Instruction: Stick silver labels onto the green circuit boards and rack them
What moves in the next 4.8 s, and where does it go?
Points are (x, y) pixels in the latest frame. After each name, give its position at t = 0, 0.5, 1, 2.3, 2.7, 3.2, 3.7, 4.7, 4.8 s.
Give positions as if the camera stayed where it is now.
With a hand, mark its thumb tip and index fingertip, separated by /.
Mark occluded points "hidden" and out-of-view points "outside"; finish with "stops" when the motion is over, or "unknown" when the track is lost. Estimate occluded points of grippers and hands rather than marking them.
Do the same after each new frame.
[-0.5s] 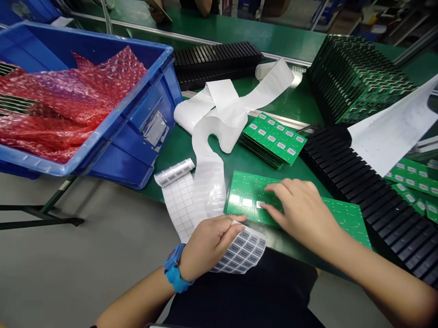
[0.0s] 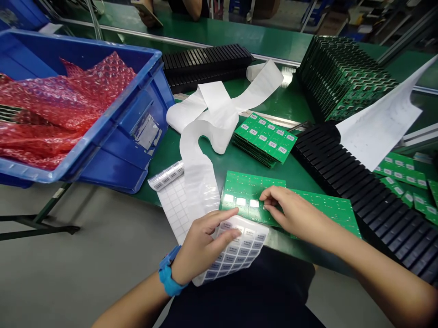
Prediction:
silver label sheet with white backing strip: (236, 250) (237, 252) (242, 252) (257, 247) (273, 251) (279, 263) (281, 260) (279, 254) (278, 253)
left hand: (237, 230)/(241, 210) (239, 223)/(241, 220) (243, 223)/(243, 228) (252, 226)/(261, 224) (268, 227)/(275, 230) (274, 233)/(258, 252) (278, 235)/(275, 253) (286, 235)/(281, 228) (285, 234)/(282, 227)
right hand: (270, 206)/(263, 205) (252, 227)/(249, 230) (258, 230)/(248, 232) (306, 215)/(299, 209) (303, 222)/(300, 223) (309, 217)/(308, 224) (315, 219)/(318, 229) (329, 234)/(327, 227) (308, 251)/(305, 235)

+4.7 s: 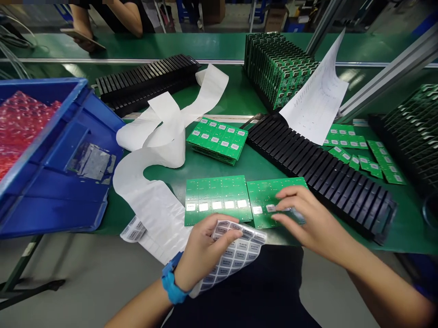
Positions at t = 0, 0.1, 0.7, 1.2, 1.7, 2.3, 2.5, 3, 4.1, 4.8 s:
silver label sheet with white backing strip: (234, 252) (233, 252) (238, 259) (247, 256) (256, 249) (255, 246) (258, 244) (254, 257) (259, 259) (248, 246)
left hand: (239, 231)/(237, 225) (238, 231)/(237, 224) (235, 234)/(238, 238) (241, 233)/(247, 230) (255, 231)/(261, 230) (254, 229)/(260, 224) (251, 227)/(261, 219) (248, 228)/(233, 251) (259, 235)/(246, 255) (236, 222)/(230, 243)
right hand: (278, 218)/(275, 212) (258, 242)/(255, 226) (255, 241)/(254, 241) (304, 200)/(308, 206) (305, 201)/(304, 199) (313, 205)/(302, 198) (314, 208)/(307, 202) (265, 218)/(267, 224) (295, 179)/(286, 173) (267, 238)/(263, 216)

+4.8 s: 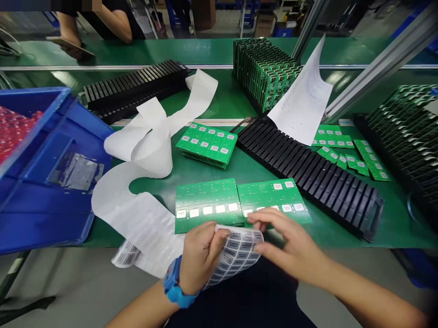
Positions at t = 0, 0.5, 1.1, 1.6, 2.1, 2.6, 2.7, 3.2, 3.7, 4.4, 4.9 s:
silver label sheet with white backing strip: (236, 252) (224, 256) (232, 258) (249, 255) (243, 251) (234, 260) (232, 263) (240, 264) (239, 266) (221, 264) (196, 251)
left hand: (224, 228)/(219, 251) (228, 230)/(228, 236) (233, 236)/(232, 244) (246, 249)/(243, 254) (237, 237)/(246, 242) (229, 227)/(225, 250) (228, 228)/(230, 247) (242, 249)/(240, 256) (242, 248)/(242, 253) (216, 244)/(217, 251) (192, 229)/(198, 233)
right hand: (256, 243)/(251, 221) (243, 237)/(231, 230) (274, 187)/(278, 190) (268, 183)/(265, 175) (256, 188)/(249, 185) (238, 220)/(242, 225) (240, 208)/(245, 214) (246, 186)/(250, 190) (246, 187)/(249, 188) (228, 183)/(224, 180) (207, 235)/(213, 236)

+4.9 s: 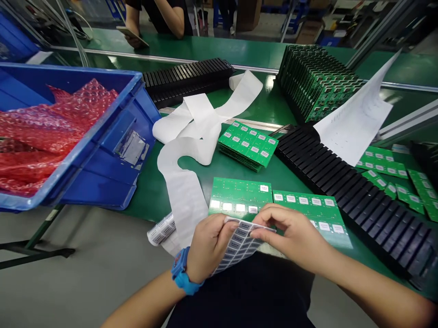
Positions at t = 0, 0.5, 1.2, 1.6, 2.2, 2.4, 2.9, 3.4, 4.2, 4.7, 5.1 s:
silver label sheet with white backing strip: (238, 243) (227, 251) (216, 254) (218, 247) (215, 248) (219, 256) (217, 261) (219, 261) (221, 262) (194, 251) (205, 252)
green circuit board panel: (241, 200) (241, 200) (241, 200) (241, 200) (241, 200) (241, 200) (241, 200) (241, 200) (239, 203) (304, 218) (271, 165)
green circuit board panel: (310, 217) (310, 217) (310, 217) (310, 217) (310, 217) (310, 217) (310, 217) (310, 217) (310, 217) (305, 222) (270, 169)
left hand: (235, 222)/(237, 227) (235, 222)/(238, 224) (227, 228)/(230, 232) (219, 219)/(228, 225) (213, 216)/(208, 238) (215, 221)/(210, 245) (219, 227)/(205, 248) (219, 225)/(204, 246) (215, 228)/(216, 248) (172, 214)/(185, 221) (190, 213)/(185, 195)
right hand: (252, 231)/(257, 233) (251, 231)/(246, 217) (253, 186)/(256, 191) (240, 183)/(234, 177) (215, 216)/(220, 217) (225, 182)/(229, 186) (228, 183)/(228, 179) (216, 181)/(210, 174) (238, 217)/(243, 199) (312, 250)/(309, 220) (274, 185)/(274, 151)

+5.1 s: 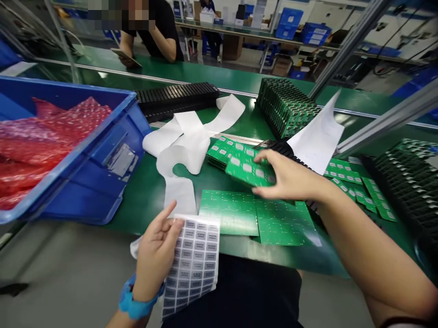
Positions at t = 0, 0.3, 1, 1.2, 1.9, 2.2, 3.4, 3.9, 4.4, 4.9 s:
silver label sheet with white backing strip: (193, 260) (201, 253) (195, 253) (194, 255) (177, 283) (160, 263) (191, 258) (204, 263) (203, 255) (208, 254)
green circuit board panel: (251, 174) (230, 151) (233, 153) stops
green circuit board panel: (252, 178) (229, 154) hidden hidden hidden hidden hidden hidden hidden hidden
left hand: (180, 221)/(174, 205) (202, 229)/(198, 211) (194, 221)/(193, 233) (195, 224)/(193, 234) (169, 277)/(172, 268) (142, 266)/(142, 258) (190, 233)/(183, 255) (193, 243)/(199, 226) (201, 245)/(197, 223) (207, 233)/(207, 233)
right hand: (254, 190)/(253, 162) (218, 167)/(225, 146) (206, 230)/(198, 224) (208, 228)/(211, 231) (203, 215)/(206, 221) (210, 211)/(208, 204) (194, 231)/(194, 236) (228, 217)/(233, 225) (235, 212)/(235, 205) (239, 219)/(235, 218)

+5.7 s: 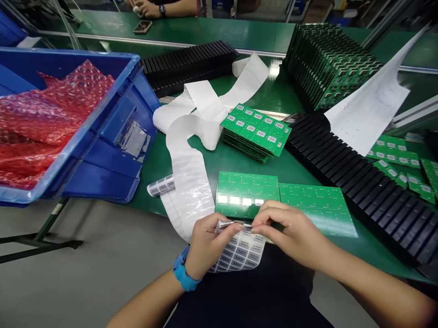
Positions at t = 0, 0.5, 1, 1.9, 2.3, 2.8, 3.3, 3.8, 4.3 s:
silver label sheet with white backing strip: (240, 250) (252, 248) (260, 246) (265, 245) (266, 254) (271, 248) stops
left hand: (240, 223)/(232, 233) (242, 227)/(252, 233) (249, 226)/(261, 231) (261, 233)/(268, 223) (256, 231)/(260, 228) (260, 233)/(265, 220) (273, 232)/(274, 225) (274, 230)/(274, 223) (273, 229)/(273, 222)
right hand: (256, 226)/(258, 234) (273, 204)/(278, 210) (296, 211)/(289, 206) (276, 234)/(268, 235) (314, 210)/(318, 219) (315, 212)/(315, 205) (326, 215)/(314, 208) (333, 218)/(334, 221) (311, 230)/(311, 214)

